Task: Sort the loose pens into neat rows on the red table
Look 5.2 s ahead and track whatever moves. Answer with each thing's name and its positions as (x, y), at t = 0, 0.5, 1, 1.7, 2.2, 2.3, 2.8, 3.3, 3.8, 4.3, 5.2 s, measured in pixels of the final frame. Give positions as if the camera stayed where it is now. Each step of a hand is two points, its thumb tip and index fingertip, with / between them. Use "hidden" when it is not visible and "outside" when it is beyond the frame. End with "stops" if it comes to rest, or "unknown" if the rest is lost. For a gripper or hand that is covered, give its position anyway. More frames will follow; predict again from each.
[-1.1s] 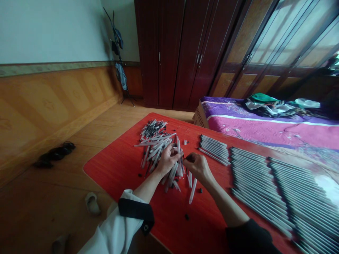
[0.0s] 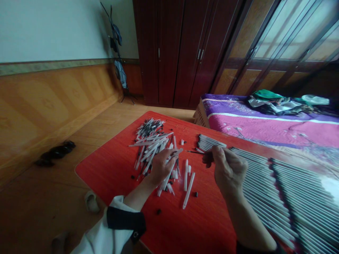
small black pen end cap: (195, 194) (195, 194) (195, 194) (196, 195) (194, 188) (193, 181) (189, 149) (185, 150) stops
right hand: (214, 146)/(206, 156) (212, 145)/(206, 159) (194, 155)/(192, 147) (197, 195)/(195, 196) (197, 190)/(196, 195) (197, 188)/(196, 192) (193, 147)/(191, 147) (186, 151)/(184, 152) stops

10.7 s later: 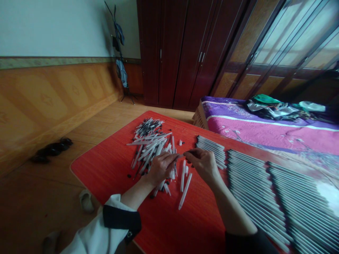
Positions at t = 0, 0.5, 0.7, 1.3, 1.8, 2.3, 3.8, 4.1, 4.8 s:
translucent pen barrel: (179, 156) (179, 156) (179, 155) (152, 145) (150, 145) (151, 145) hidden hidden hidden
long translucent white pen: (185, 191) (185, 191) (185, 191) (185, 191) (185, 191) (185, 191) (169, 181) (170, 183) (174, 191)
left hand: (176, 161)/(181, 156) (176, 161)/(181, 156) (175, 159)/(179, 154) (158, 143)/(158, 143) (157, 143)/(156, 142) (158, 145)/(156, 144) (176, 182)/(170, 176) (179, 185)/(173, 178) (191, 201)/(187, 195)
right hand: (185, 153)/(184, 155) (186, 152)/(184, 155) (186, 150)/(185, 152) (182, 162)/(181, 164) (173, 175)/(173, 173) (170, 176)/(173, 177) (198, 212)/(191, 212) (199, 217)/(192, 215) (210, 231)/(198, 223)

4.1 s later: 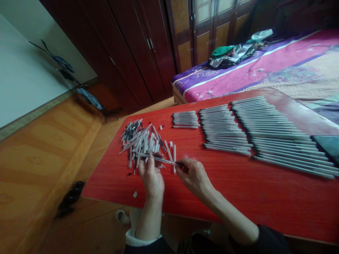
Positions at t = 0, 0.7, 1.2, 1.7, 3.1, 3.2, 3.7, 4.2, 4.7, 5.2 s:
long translucent white pen: (164, 161) (168, 164) (169, 168) (166, 163) hidden hidden hidden hidden hidden hidden
translucent pen barrel: (175, 157) (175, 157) (175, 157) (175, 157) (172, 161) (174, 162) (174, 159) (180, 150) (172, 150) hidden
left hand: (152, 155)/(150, 153) (159, 158)/(158, 157) (156, 162)/(157, 161) (156, 164)/(158, 159) (154, 168)/(159, 162) (155, 167)/(161, 161) (163, 144)/(164, 142) (161, 140)/(163, 135) (153, 139)/(154, 140) (145, 135)/(148, 140)
right hand: (178, 166)/(174, 169) (178, 168)/(175, 169) (174, 174)/(171, 177) (176, 163)/(176, 166) (170, 154)/(174, 154) (170, 155)/(174, 153) (174, 153)/(175, 151) (179, 150)/(177, 146) (171, 147)/(170, 146) (157, 139)/(158, 140)

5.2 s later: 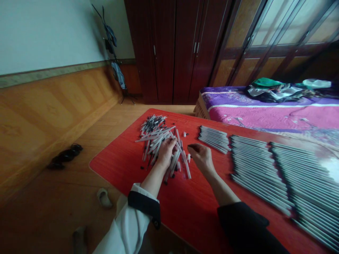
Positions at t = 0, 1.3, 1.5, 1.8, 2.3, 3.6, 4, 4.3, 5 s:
translucent pen barrel: hidden (189, 147) (190, 147) (192, 150) (182, 145) (180, 148) (189, 145) (196, 147) (175, 142)
thin black ink refill: hidden (220, 141) (220, 141) (215, 146) hidden hidden hidden hidden hidden
left hand: (178, 140)/(177, 145) (189, 150)/(194, 146) (190, 150)/(195, 146) (192, 153)/(197, 148) (187, 145)/(189, 148) (180, 141)/(182, 143) (190, 148)/(193, 147) (193, 152)/(196, 148) (180, 143)/(182, 144)
right hand: (187, 149)/(185, 149) (231, 140)/(226, 141) (236, 140)/(230, 141) (230, 143)/(225, 144) (201, 143)/(198, 140) (184, 149)/(182, 150) (208, 138)/(206, 138) (206, 142)/(203, 142) (200, 141)/(202, 148)

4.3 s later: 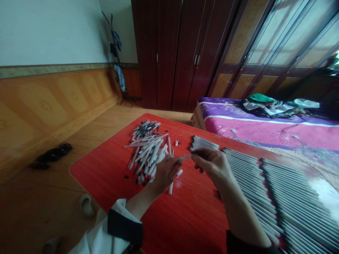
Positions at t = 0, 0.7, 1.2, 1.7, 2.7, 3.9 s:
translucent pen barrel: (183, 159) (163, 152) (161, 149) (162, 148) (175, 152) (170, 150)
left hand: (179, 164)/(184, 160) (167, 153)/(170, 154) (164, 150)/(166, 153) (164, 152)/(167, 151) (172, 157)/(175, 155) (172, 154)/(173, 152)
right hand: (192, 155)/(190, 154) (189, 152)/(189, 160) (181, 142)/(180, 142) (179, 144)/(180, 145) (182, 150)/(180, 150) (180, 146)/(180, 149)

